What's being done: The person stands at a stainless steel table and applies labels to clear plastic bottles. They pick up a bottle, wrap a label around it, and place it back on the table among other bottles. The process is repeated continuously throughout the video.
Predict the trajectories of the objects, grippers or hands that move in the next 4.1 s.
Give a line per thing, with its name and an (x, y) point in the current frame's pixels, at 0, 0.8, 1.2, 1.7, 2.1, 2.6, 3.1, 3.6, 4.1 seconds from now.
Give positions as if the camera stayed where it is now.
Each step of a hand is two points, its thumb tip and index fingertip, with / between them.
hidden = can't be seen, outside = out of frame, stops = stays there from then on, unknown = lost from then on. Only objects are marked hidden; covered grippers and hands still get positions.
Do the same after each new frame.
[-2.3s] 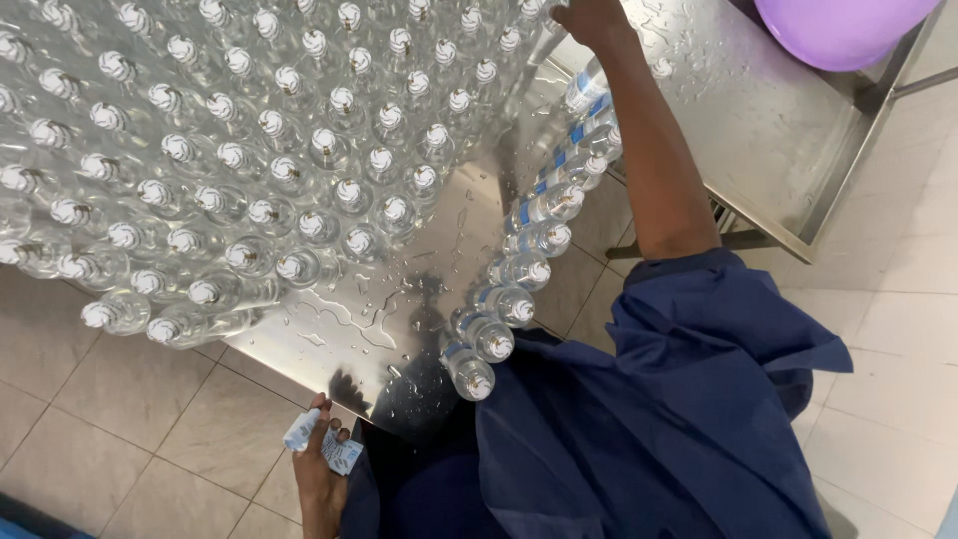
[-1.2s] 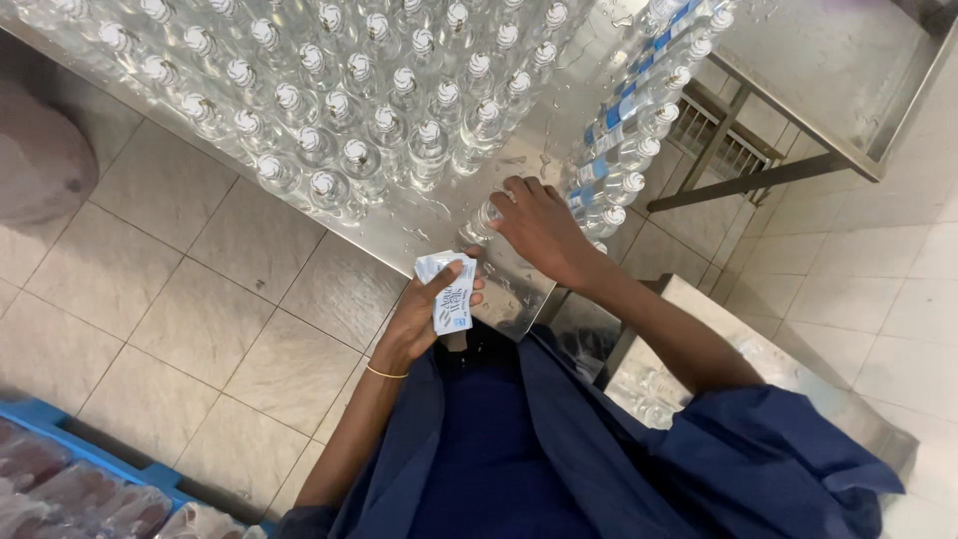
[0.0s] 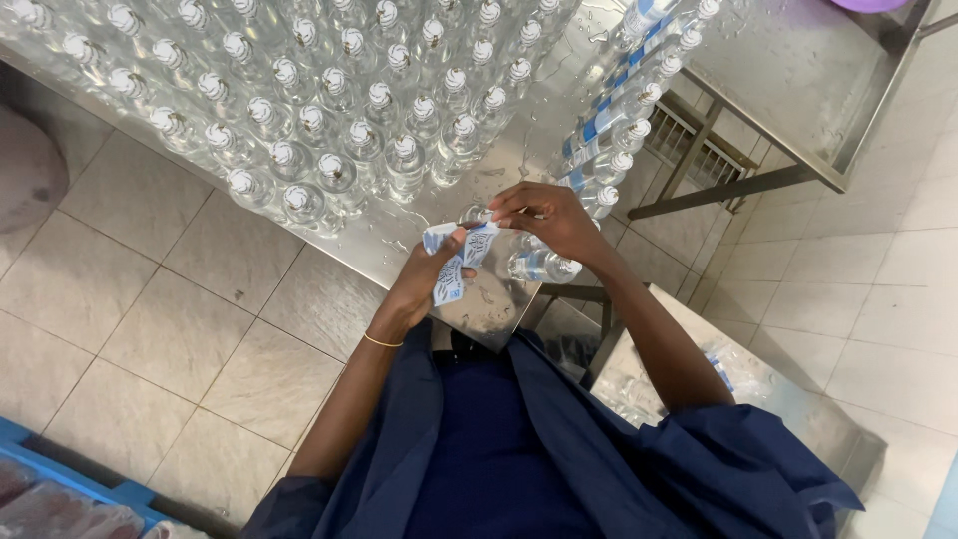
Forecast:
stack of blue and white labels: (445, 264) (444, 214) (450, 212) (417, 254) (414, 273) (431, 270) (436, 266) (439, 259) (439, 257)
blue and white sleeve label: (479, 244) (480, 219) (482, 211) (462, 232) (452, 233) (456, 237) (458, 231) stops
left hand: (462, 231)/(475, 231) (474, 202)/(463, 204) (478, 201)/(466, 204) (433, 226)/(442, 226) (430, 250)/(439, 241) (437, 252)/(447, 238) (441, 242)/(453, 233) stops
right hand: (498, 223)/(495, 216) (500, 221)/(486, 196) (480, 233)/(474, 170) (483, 245)/(455, 192) (481, 252)/(455, 179) (492, 234)/(445, 199) (458, 195)/(458, 205) stops

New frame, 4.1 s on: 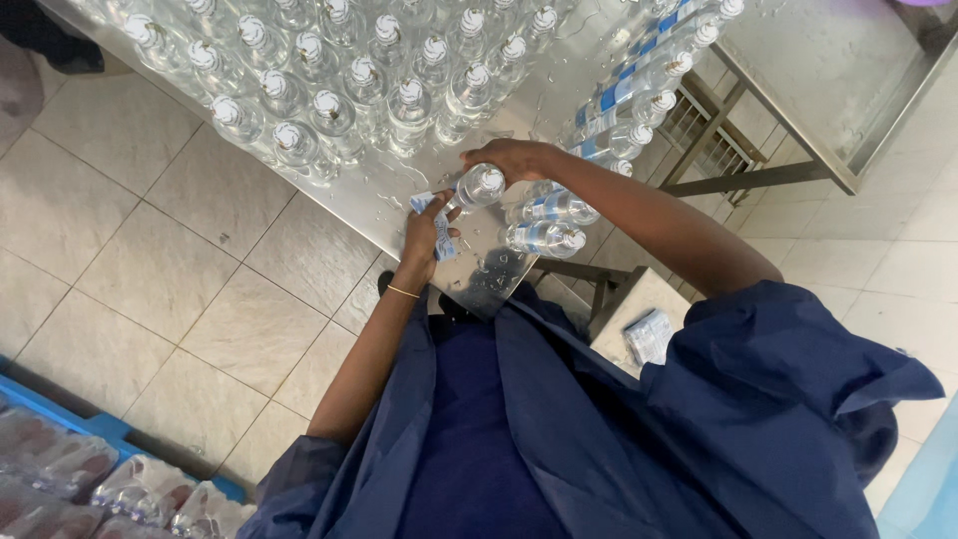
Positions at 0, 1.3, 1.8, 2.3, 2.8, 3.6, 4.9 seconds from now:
stack of blue and white labels: (436, 219) (430, 195) (463, 176) (462, 177) (422, 187) (426, 264) (412, 249)
clear plastic bottle: (477, 187) (484, 164) (491, 157) (493, 153) (529, 145) outside outside
blue and white sleeve label: (464, 195) (472, 181) (483, 171) (486, 168) (527, 154) outside outside
left hand: (442, 197)/(452, 192) (453, 199)/(451, 187) (489, 190)/(469, 156) (488, 192)/(467, 156) (456, 192)/(433, 165) (429, 244)/(433, 227) (416, 224)/(432, 223)
right hand: (454, 157)/(462, 173) (488, 148)/(486, 127) (492, 140)/(489, 122) (492, 138)/(491, 121) (524, 134)/(529, 99) outside (484, 206)/(482, 181)

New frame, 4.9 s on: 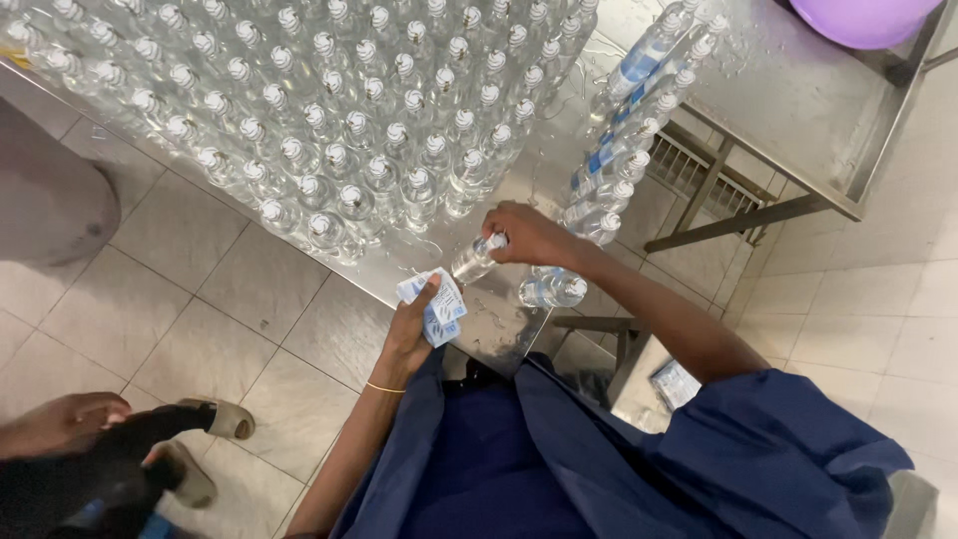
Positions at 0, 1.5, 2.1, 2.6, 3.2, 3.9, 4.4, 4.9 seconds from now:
stack of blue and white labels: (434, 304) (438, 244) (448, 237) (444, 241) (434, 246) (433, 250) (432, 260) (416, 270)
clear plastic bottle: (479, 256) (478, 265) (471, 261) (473, 263) (467, 266) (471, 259) (567, 140) (626, 73)
blue and white sleeve label: hidden (480, 253) (468, 261) (469, 266) hidden hidden (554, 154) (613, 86)
left hand: (436, 280)/(451, 280) (470, 256)/(460, 239) (466, 243)/(473, 232) (461, 245)/(466, 246) (454, 250)/(457, 255) (449, 250)/(456, 253) (448, 260)/(456, 263) (436, 268)/(444, 272)
right hand: (495, 258)/(491, 238) (490, 259)/(494, 251) (458, 275)/(507, 246) (449, 281)/(493, 251) (445, 282)/(488, 251) (457, 276)/(480, 239) (563, 153)/(585, 118) (644, 75)/(669, 28)

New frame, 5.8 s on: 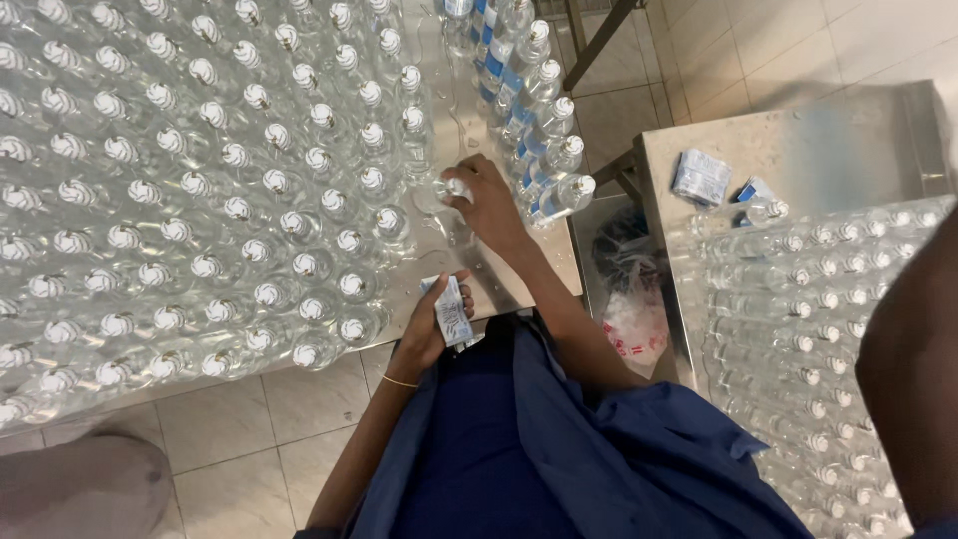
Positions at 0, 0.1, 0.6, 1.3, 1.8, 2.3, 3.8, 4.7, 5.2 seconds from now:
stack of blue and white labels: (451, 308) (449, 309) (469, 309) (454, 324) (436, 330) (448, 315) (453, 228) (445, 237) (443, 254)
clear plastic bottle: (443, 193) (467, 204) (488, 220) stops
blue and white sleeve label: hidden hidden (480, 310) (463, 305) (446, 310) (483, 297) (488, 216) (477, 235) (477, 238)
left hand: (447, 279)/(467, 274) (447, 286)/(467, 274) (481, 285)/(497, 275) (443, 277)/(484, 295) (432, 291)/(466, 293) (459, 281)/(469, 291) (470, 213)/(468, 203) (458, 224)/(461, 220) (458, 248)/(457, 237)
right hand: (444, 195)/(445, 175) (461, 207)/(463, 187) (489, 270)/(490, 245) (478, 279)/(468, 265) (451, 283)/(439, 256) (479, 279)/(460, 268) (488, 238)/(503, 182) (478, 248)/(496, 192) (476, 250)/(493, 202)

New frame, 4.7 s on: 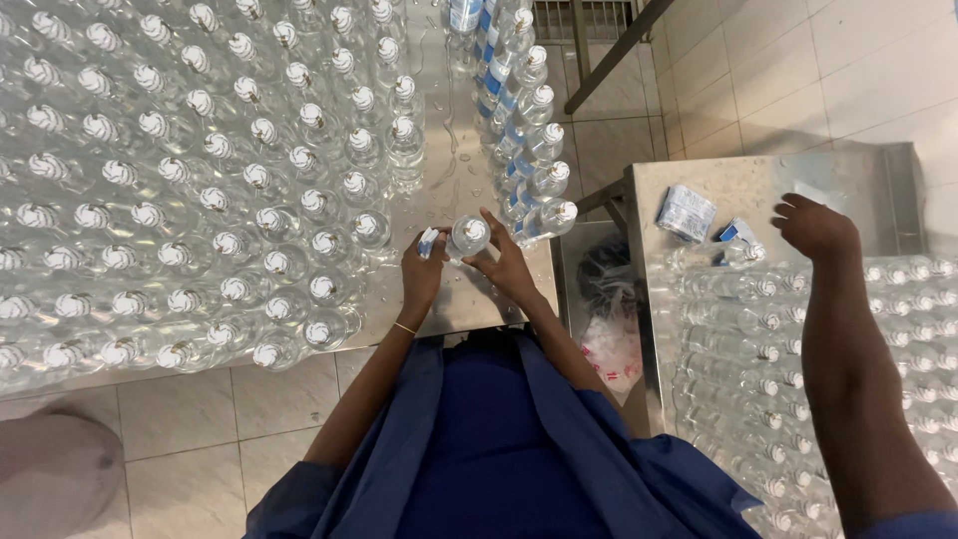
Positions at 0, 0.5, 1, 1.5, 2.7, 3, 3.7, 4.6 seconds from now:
stack of blue and white labels: (428, 243) (426, 259) (439, 268) (435, 253) (426, 261) (427, 273) (424, 278) (426, 310)
clear plastic bottle: (470, 235) (472, 236) (471, 237) (472, 237) (466, 181) (471, 57) (468, 36) (468, 36)
clear plastic bottle: (406, 147) (406, 147) (406, 147) (406, 147) (406, 147) (406, 147) (406, 147) (476, 225)
blue and white sleeve label: (461, 244) (461, 247) (460, 249) (462, 249) (461, 209) (463, 76) (469, 34) (469, 34)
left hand: (442, 232)/(446, 227) (441, 255)/(441, 244) (453, 260)/(445, 253) (445, 248)/(442, 241) (439, 253)/(440, 247) (440, 268)/(446, 261) (441, 275)/(447, 273) (428, 290)/(449, 274)
right hand: (459, 258)/(483, 203) (459, 259)/(481, 213) (461, 259)/(482, 221) (460, 259)/(481, 220) (461, 189)/(473, 131) (461, 64)/(471, 7) (470, 65)/(450, 24) (458, 235)/(477, 201)

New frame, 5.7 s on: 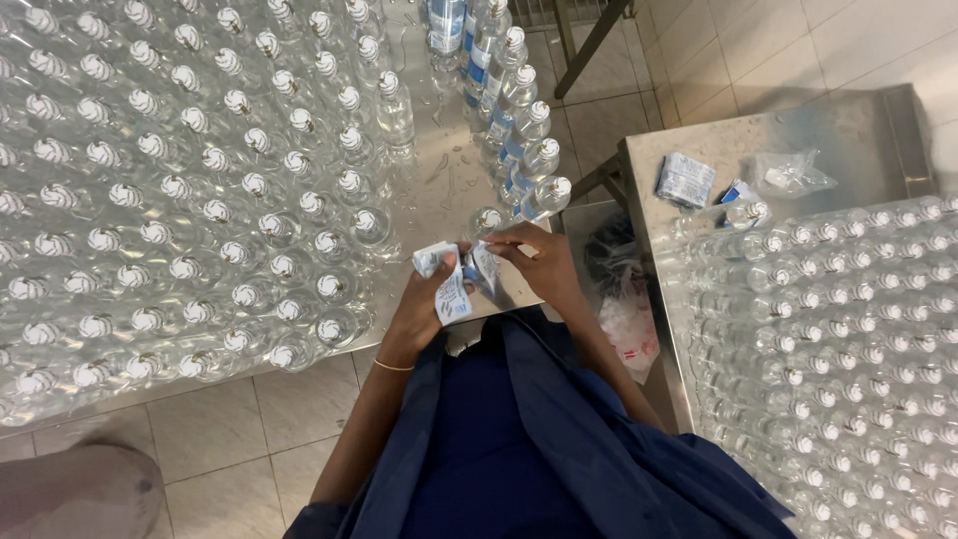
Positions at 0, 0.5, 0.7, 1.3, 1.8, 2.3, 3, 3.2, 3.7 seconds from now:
stack of blue and white labels: (445, 281) (445, 228) (447, 228) (457, 210) (447, 219) (427, 241) (421, 266) stops
clear plastic bottle: (488, 226) (488, 226) (488, 226) (491, 225) (484, 228) (484, 231) (484, 231) (483, 229) (472, 193)
blue and white sleeve label: (482, 266) (492, 227) (491, 227) (488, 226) (478, 231) (476, 243) (474, 245) (472, 243) (470, 209)
left hand: (458, 253)/(468, 248) (479, 219)/(468, 202) (485, 226)/(473, 208) (473, 210)/(480, 197) (462, 213)/(469, 207) (442, 235)/(447, 232) (438, 260)/(443, 257) stops
right hand: (489, 246)/(488, 233) (504, 216)/(506, 203) (507, 222)/(512, 202) (482, 240)/(506, 180) (475, 251)/(503, 183) (469, 257)/(492, 197) (467, 260)/(494, 200) (466, 245)/(502, 189) (475, 194)/(469, 159)

